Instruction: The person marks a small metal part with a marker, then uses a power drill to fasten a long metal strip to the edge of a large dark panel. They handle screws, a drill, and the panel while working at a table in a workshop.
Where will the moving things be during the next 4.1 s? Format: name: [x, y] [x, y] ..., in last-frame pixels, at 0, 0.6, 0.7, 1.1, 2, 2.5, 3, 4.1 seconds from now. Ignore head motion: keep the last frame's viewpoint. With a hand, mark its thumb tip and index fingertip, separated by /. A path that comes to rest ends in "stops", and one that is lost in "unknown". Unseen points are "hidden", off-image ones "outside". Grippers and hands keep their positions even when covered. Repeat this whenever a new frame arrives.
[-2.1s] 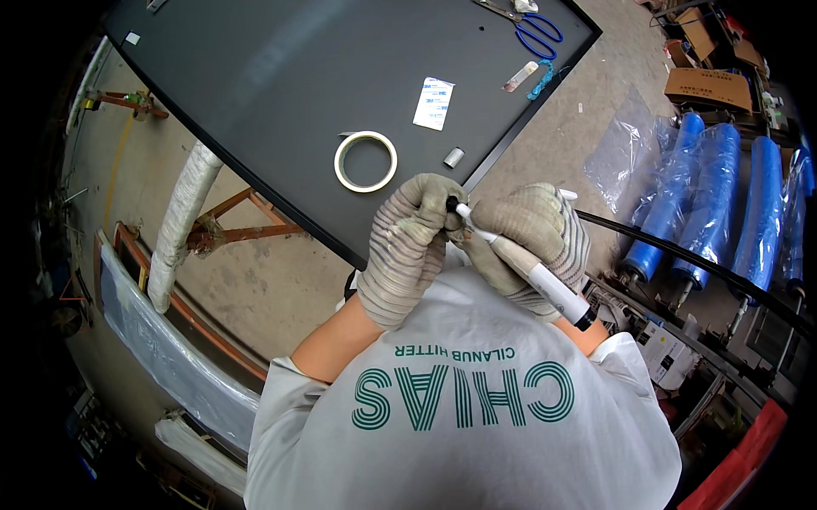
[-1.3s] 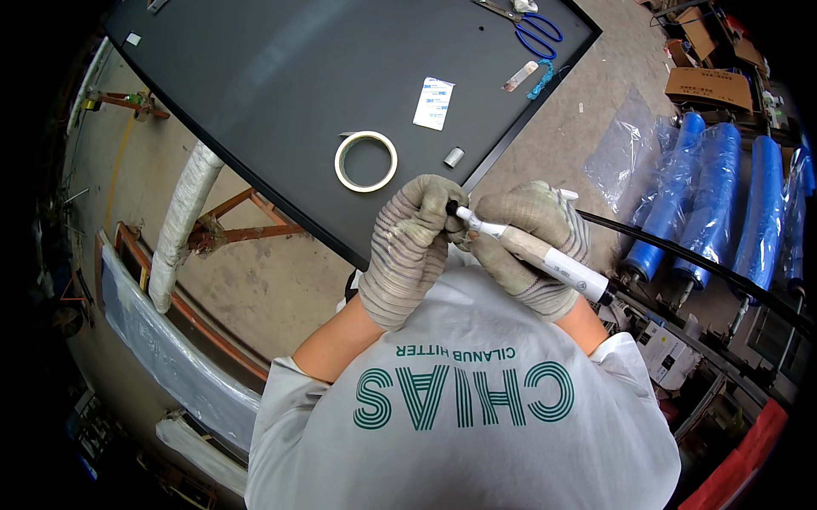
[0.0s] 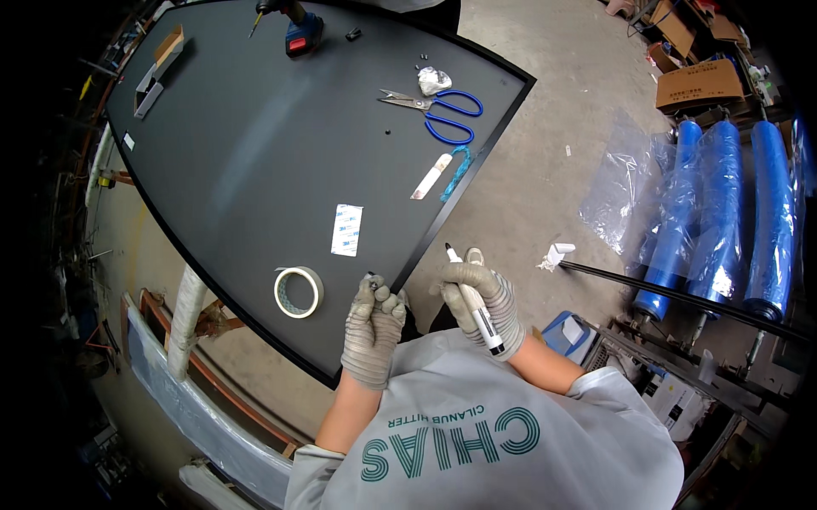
white marker pen: [475, 301] [601, 200] [594, 191] [570, 134] [549, 35] [545, 27] [537, 29] [510, 63]
small metal screw: [371, 274] [468, 167] [460, 150] [466, 123] [476, 77] stops
left hand: [363, 284]/[374, 284] [447, 173]/[457, 176] [441, 158]/[451, 160] [457, 101]/[461, 105] [420, 79]/[404, 78] [412, 81]/[398, 79] [424, 74]/[421, 70] [373, 207]/[357, 202]
right hand: [449, 285]/[446, 273] [578, 187]/[583, 173] [571, 179]/[575, 164] [543, 128]/[542, 112] [531, 35]/[524, 27] [526, 27]/[519, 21] [519, 29]/[510, 24] [495, 67]/[495, 63]

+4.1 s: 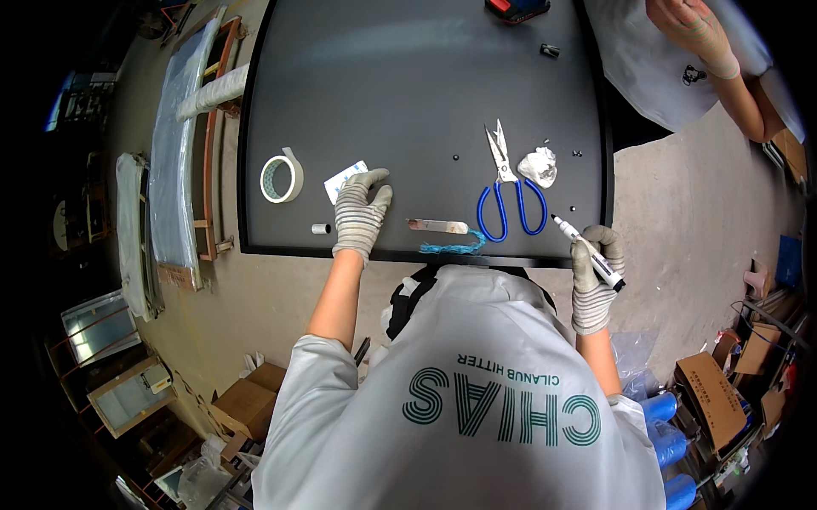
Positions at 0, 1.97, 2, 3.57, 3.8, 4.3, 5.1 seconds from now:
white marker pen: [590, 254] [423, 249] [425, 246] hidden hidden hidden hidden
blue cordless drill: outside outside outside hidden outside [500, 246] [764, 182]
left hand: [386, 191]/[382, 173] [407, 225]/[409, 227] [407, 219]/[409, 221] outside outside [459, 185]/[421, 169] [762, 195]/[761, 178]
right hand: [575, 241]/[584, 236] [421, 246]/[416, 240] [422, 243]/[417, 241] [636, 324]/[637, 321] [648, 320]/[646, 317] [694, 296]/[691, 288] [750, 185]/[751, 171]

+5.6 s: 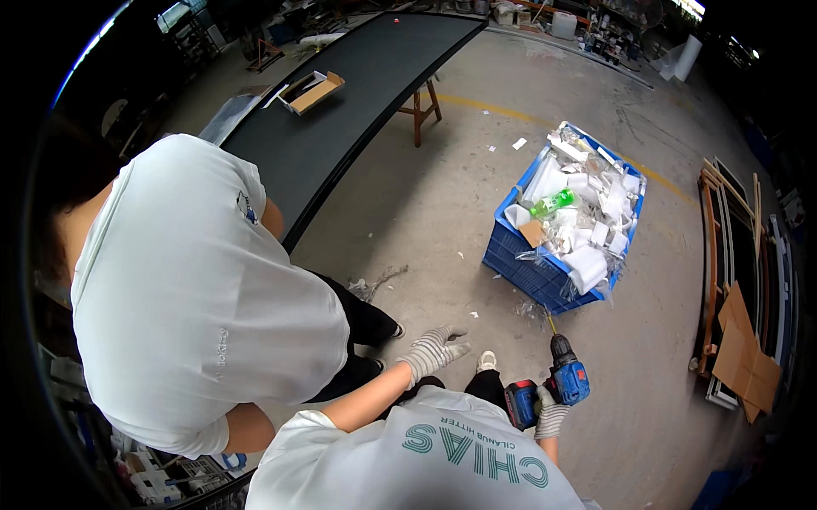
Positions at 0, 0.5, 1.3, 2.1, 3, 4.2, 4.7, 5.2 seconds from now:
blue cordless drill: [557, 385] [510, 184] [457, 36] [440, 12] stops
left hand: [470, 351]/[465, 335] [412, 222]/[405, 223] [391, 122]/[384, 125] [424, 106]/[416, 103] [422, 101]/[414, 99] [431, 81]/[426, 80] [443, 87]/[424, 84] [402, 120]/[379, 124]
right hand: [535, 388]/[544, 382] [501, 215]/[504, 207] [453, 55]/[453, 52] [436, 26]/[436, 24] [449, 60]/[460, 53] [481, 34]/[486, 30] [474, 41]/[482, 36] [443, 62]/[439, 55]

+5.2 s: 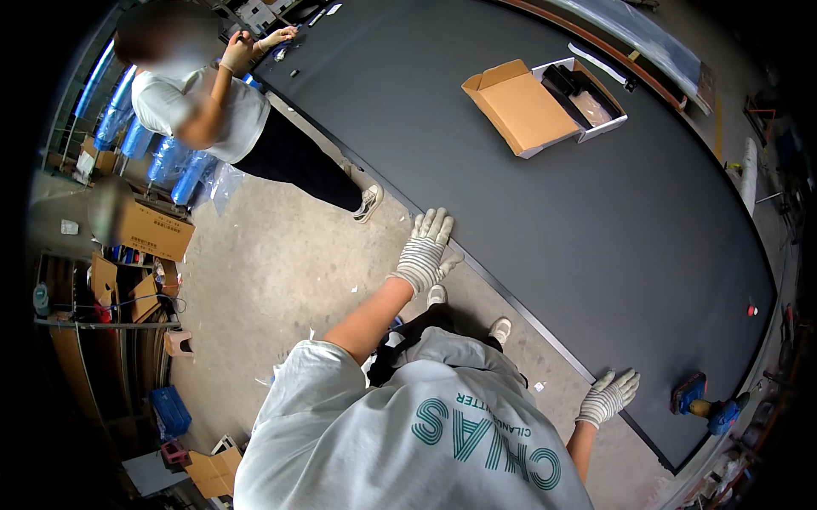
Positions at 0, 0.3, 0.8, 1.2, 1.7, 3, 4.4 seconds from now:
left hand: [455, 257]/[447, 218] [403, 178]/[379, 156] [366, 129]/[337, 124] [344, 114]/[320, 114] [333, 112]/[311, 114] [347, 130]/[324, 128] [354, 132]/[330, 130]
right hand: [613, 373]/[635, 371] [573, 329]/[602, 319] [527, 266]/[556, 248] [518, 249]/[544, 221] [506, 242]/[529, 211] [610, 187]/[622, 190] [472, 165]/[485, 137]

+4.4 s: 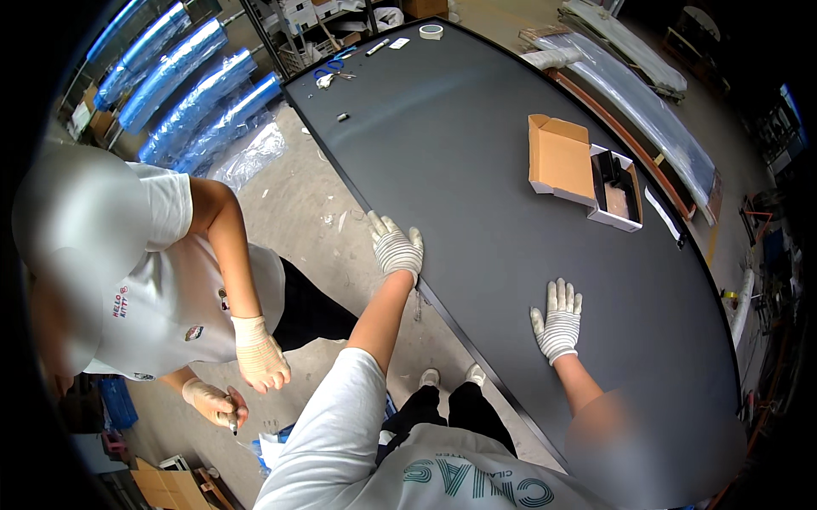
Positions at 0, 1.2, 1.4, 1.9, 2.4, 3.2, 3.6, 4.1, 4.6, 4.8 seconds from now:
left hand: [414, 232]/[384, 219] [395, 212]/[365, 199] [378, 185]/[350, 174] [317, 221]/[315, 201] [250, 215]/[246, 213] [302, 97]/[306, 88] [308, 101]/[314, 92] [322, 113]/[329, 100] [337, 110]/[339, 108] [326, 110]/[331, 106]
right hand: [538, 311]/[557, 284] [538, 355]/[550, 333] [533, 331]/[554, 314] [387, 193]/[400, 168] [317, 106]/[325, 99] [410, 219]/[413, 216] [429, 175]/[444, 174] [364, 80]/[370, 77] [364, 87]/[367, 86] [372, 94]/[374, 93]

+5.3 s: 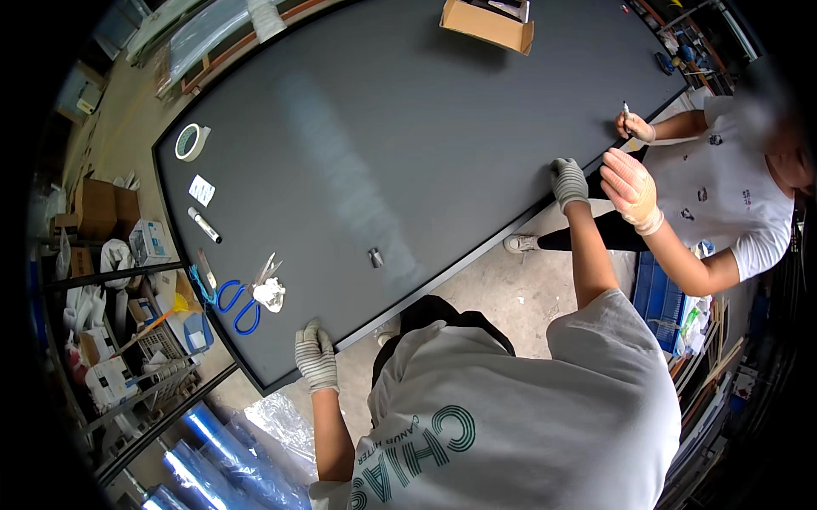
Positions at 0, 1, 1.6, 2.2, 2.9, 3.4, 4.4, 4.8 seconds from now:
left hand: [318, 332]/[316, 323] [211, 434]/[203, 426] unknown
right hand: [551, 172]/[549, 163] [253, 369]/[245, 365] [193, 335]/[189, 330] [113, 305]/[110, 300] [126, 237]/[126, 233] [110, 258]/[110, 258] [101, 327]/[101, 329] [91, 388]/[89, 386]

